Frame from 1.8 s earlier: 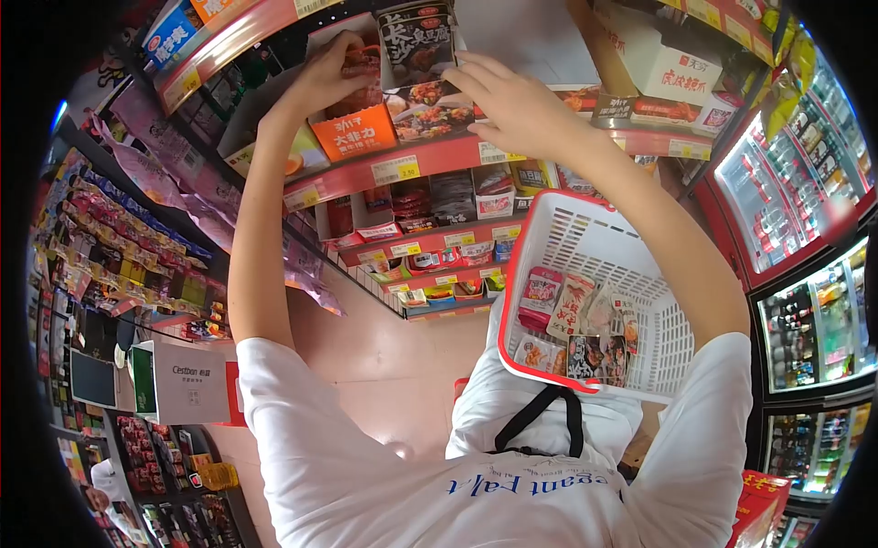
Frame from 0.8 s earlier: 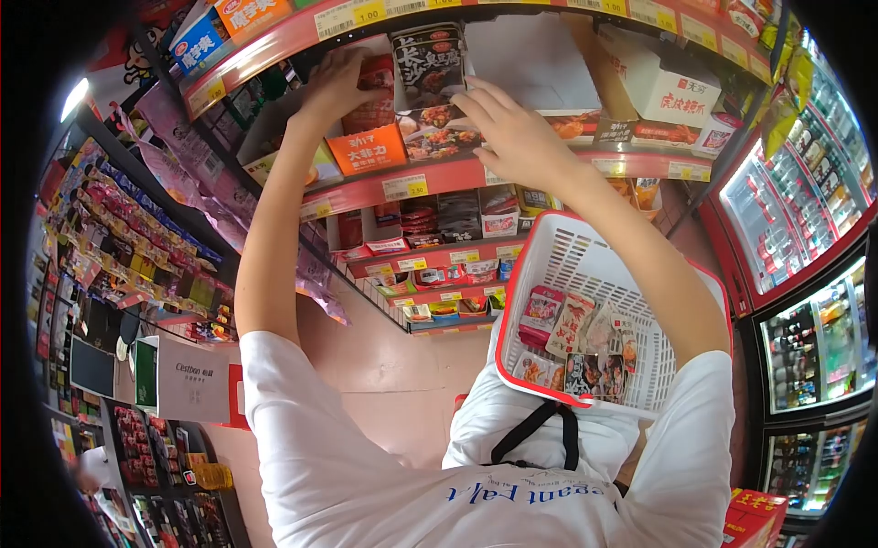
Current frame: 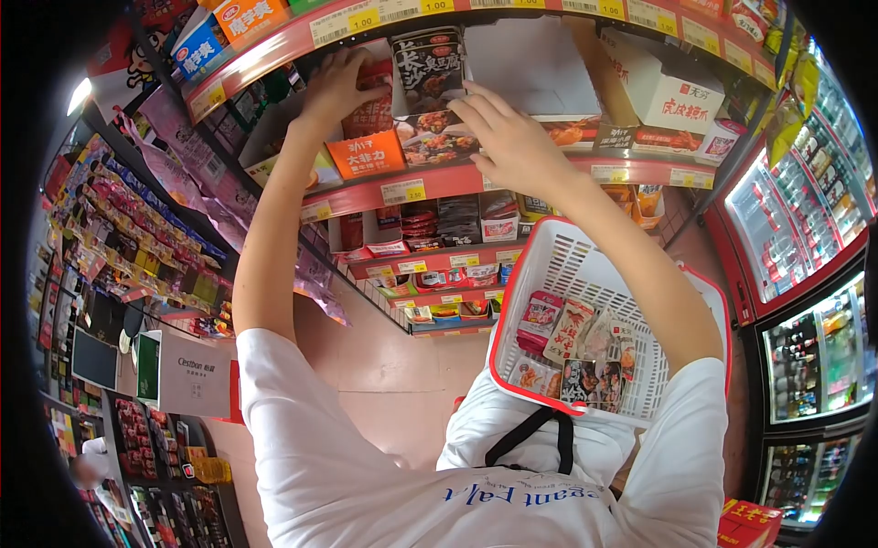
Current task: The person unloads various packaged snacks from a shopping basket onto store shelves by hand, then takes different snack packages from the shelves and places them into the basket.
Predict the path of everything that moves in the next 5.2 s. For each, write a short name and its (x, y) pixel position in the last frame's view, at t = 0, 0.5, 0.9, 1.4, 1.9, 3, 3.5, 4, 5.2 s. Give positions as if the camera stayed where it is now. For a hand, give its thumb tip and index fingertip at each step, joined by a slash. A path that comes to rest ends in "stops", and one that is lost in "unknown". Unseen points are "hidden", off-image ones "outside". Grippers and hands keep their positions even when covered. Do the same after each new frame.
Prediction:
stack of orange snack packets: (369, 100) (367, 96) (356, 106) (342, 117) (337, 115) (348, 166) (604, 194) (658, 318) (625, 406)
left hand: (380, 90)/(365, 57) (382, 96)/(364, 55) (365, 104)/(359, 77) (335, 125)/(329, 94) (342, 129)/(326, 87) (334, 121)/(325, 100) (600, 241)/(587, 212) (656, 331)/(645, 316) (553, 380)/(578, 369)
right hand: (485, 147)/(460, 105) (437, 152)/(411, 112) (391, 152)/(389, 115) (363, 111)/(363, 99) (362, 97)/(353, 88) (384, 177)/(355, 138) (623, 217)/(655, 169) (664, 315)/(661, 296) (636, 420)/(617, 389)

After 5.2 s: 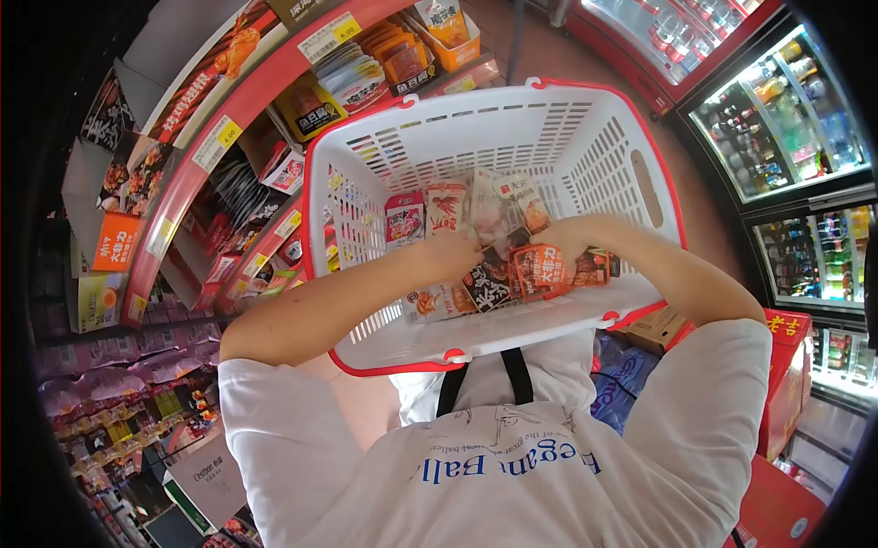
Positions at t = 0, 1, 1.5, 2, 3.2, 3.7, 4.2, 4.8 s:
stack of orange snack packets: (556, 270) (540, 278) (534, 264) stops
white shopping basket with red rim: (491, 227) (491, 227) (489, 230) (461, 225) (455, 231) (466, 222) stops
left hand: (452, 286)/(475, 257) (503, 276)/(507, 244) (480, 281)/(493, 260) (404, 246)/(425, 215) (92, 268)/(86, 241) (89, 252)/(77, 222) (87, 246)/(79, 234) (74, 250)/(70, 243)
right hand: (578, 279)/(539, 252) (547, 274)/(533, 249) (475, 366)/(490, 338) (473, 370)/(484, 341) (468, 377)/(470, 351) (405, 323)/(401, 301) (80, 294)/(63, 288) (77, 260)/(64, 245)

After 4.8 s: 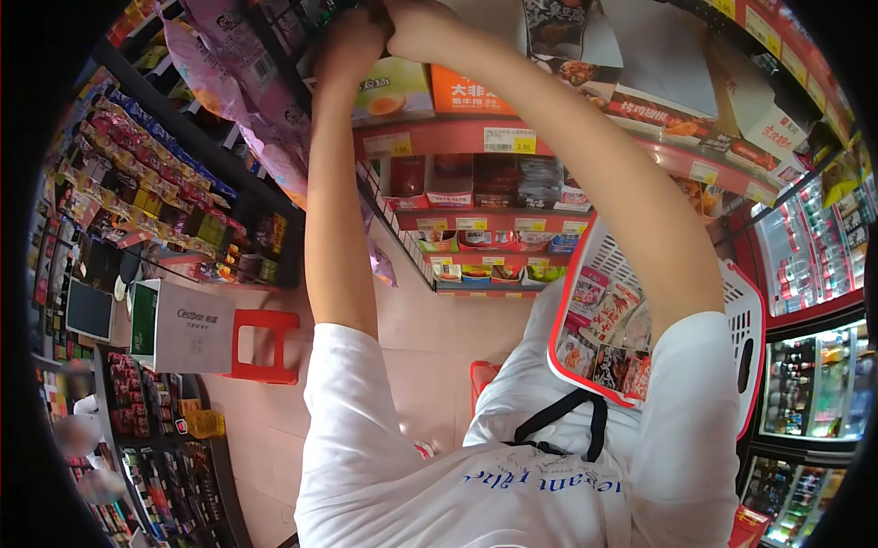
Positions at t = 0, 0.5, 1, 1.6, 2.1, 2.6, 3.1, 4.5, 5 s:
stack of orange snack packets: (637, 377) (637, 377) (637, 377) (637, 377) (637, 377) (652, 386) stops
small pale green egg packet: hidden (351, 44) (697, 187) (674, 305) (662, 340) hidden hidden hidden hidden
small pale green egg packet: hidden hidden (758, 227) hidden hidden (704, 355) (702, 350) (702, 350) hidden
left hand: (389, 22)/(381, 13) (375, 24)/(355, 5) (710, 203)/(719, 161) (718, 307)/(716, 292) (679, 333)/(666, 343) (690, 337)/(679, 352) (645, 362)/(648, 352) (623, 372)/(622, 363) (621, 367)/(623, 358)
right hand: (385, 33)/(385, 4) (400, 36)/(367, 15) (703, 191)/(714, 172) (708, 316)/(719, 294) (687, 366)/(689, 358) (703, 344)/(700, 338) (694, 342)/(689, 327) (665, 392)/(659, 369) (672, 367)/(677, 341)

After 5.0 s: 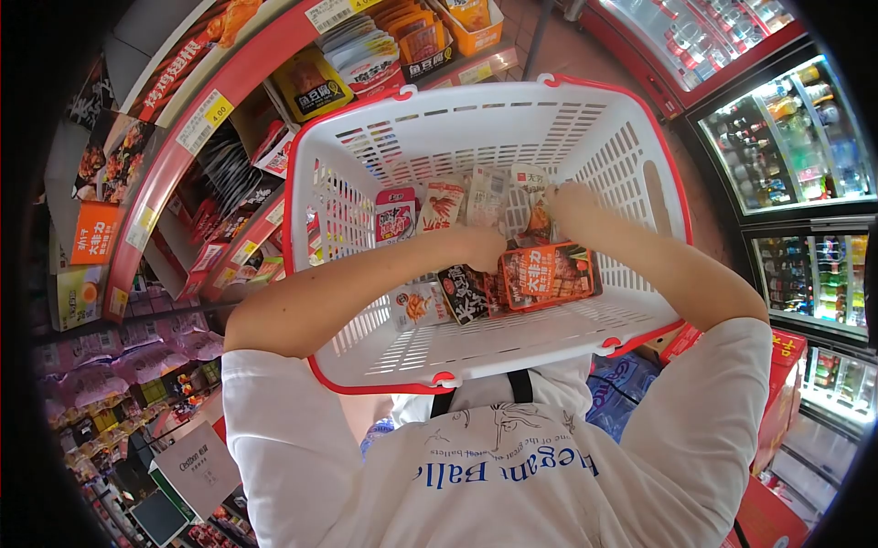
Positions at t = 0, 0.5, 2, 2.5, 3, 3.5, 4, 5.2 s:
stack of orange snack packets: (547, 274) (531, 266) (531, 266) (531, 266) (531, 266) (546, 263) (540, 267) (539, 274)
white shopping basket with red rim: (484, 236) (484, 236) (484, 236) (484, 236) (484, 236) (489, 216) (483, 222) (489, 219)
left hand: (488, 274)/(490, 258) (505, 234)/(499, 225) unknown

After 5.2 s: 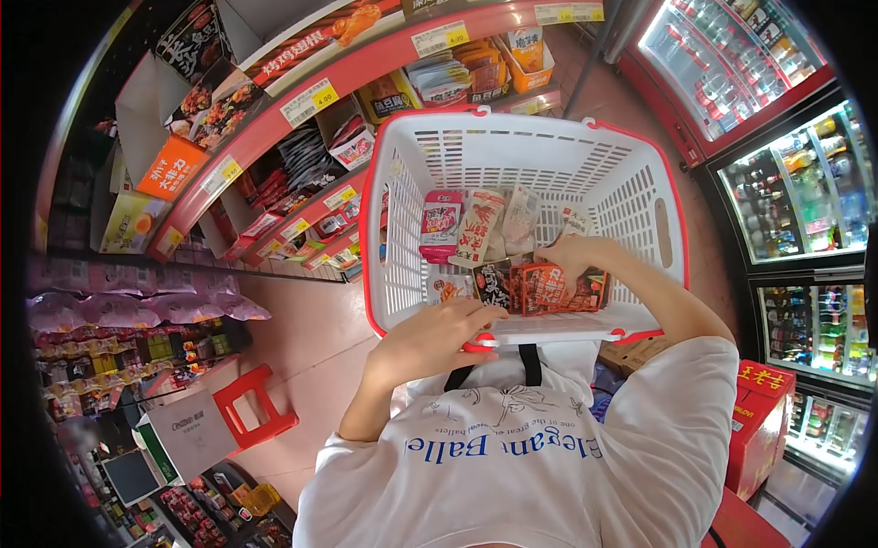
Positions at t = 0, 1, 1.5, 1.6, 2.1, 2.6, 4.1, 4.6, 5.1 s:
stack of orange snack packets: (557, 288) (512, 245) (444, 232) (417, 216) (91, 226) (84, 191) (130, 148) (135, 137) (142, 122)
white shopping basket with red rim: (524, 232) (513, 212) stops
left hand: (491, 355)/(499, 317) (487, 286)/(443, 223) (455, 274)/(403, 224) (440, 268)/(370, 214) (138, 202)/(98, 200) (116, 174)/(95, 173) (106, 169)/(103, 173) (109, 163)/(102, 155) (120, 160)/(122, 142)
right hand: (575, 299)/(540, 261) (529, 262)/(503, 230) (456, 257)/(443, 217) (432, 249)/(420, 200) (112, 214)/(85, 185) (108, 184)/(87, 158) (133, 124)/(121, 100) (147, 113)/(125, 107) (158, 174)/(140, 176)

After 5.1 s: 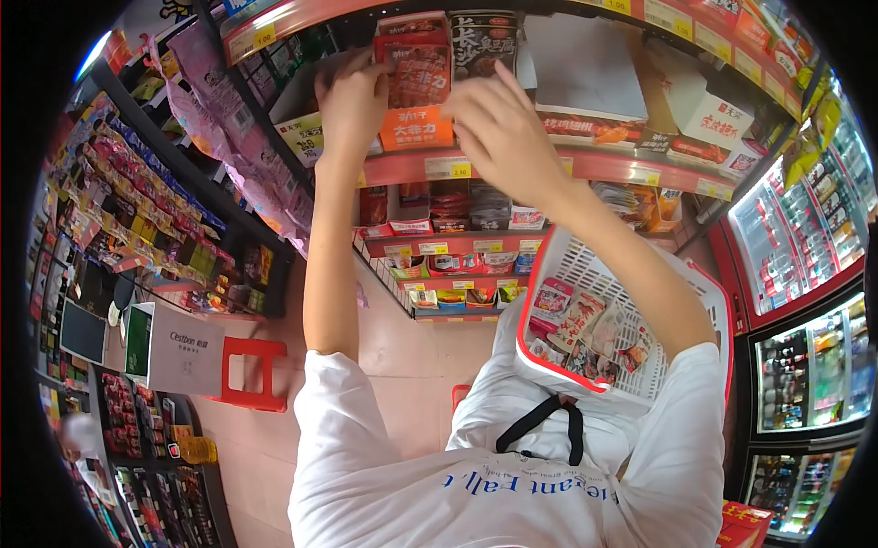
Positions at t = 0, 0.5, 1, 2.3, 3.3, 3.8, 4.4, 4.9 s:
black tofu snack packet: (591, 364) (591, 364) (591, 364) (591, 364) (605, 341) (617, 305) (519, 99) (483, 39)
white shopping basket with red rim: (619, 319) (619, 319) (630, 340) (619, 332) stops
left hand: (378, 74)/(388, 62) (442, 102)/(447, 84) (587, 520)/(631, 516) (622, 414)/(635, 386) (627, 382)/(640, 359) (617, 338)/(586, 280) (520, 125)/(509, 116) (475, 44)/(465, 45)
right hand: (466, 127)/(453, 112) (654, 310)/(649, 299) (641, 435)/(642, 415) (640, 335)/(634, 324) (618, 351)/(609, 336) (632, 329)/(633, 310) (629, 336)/(632, 310) (610, 357)/(609, 337)

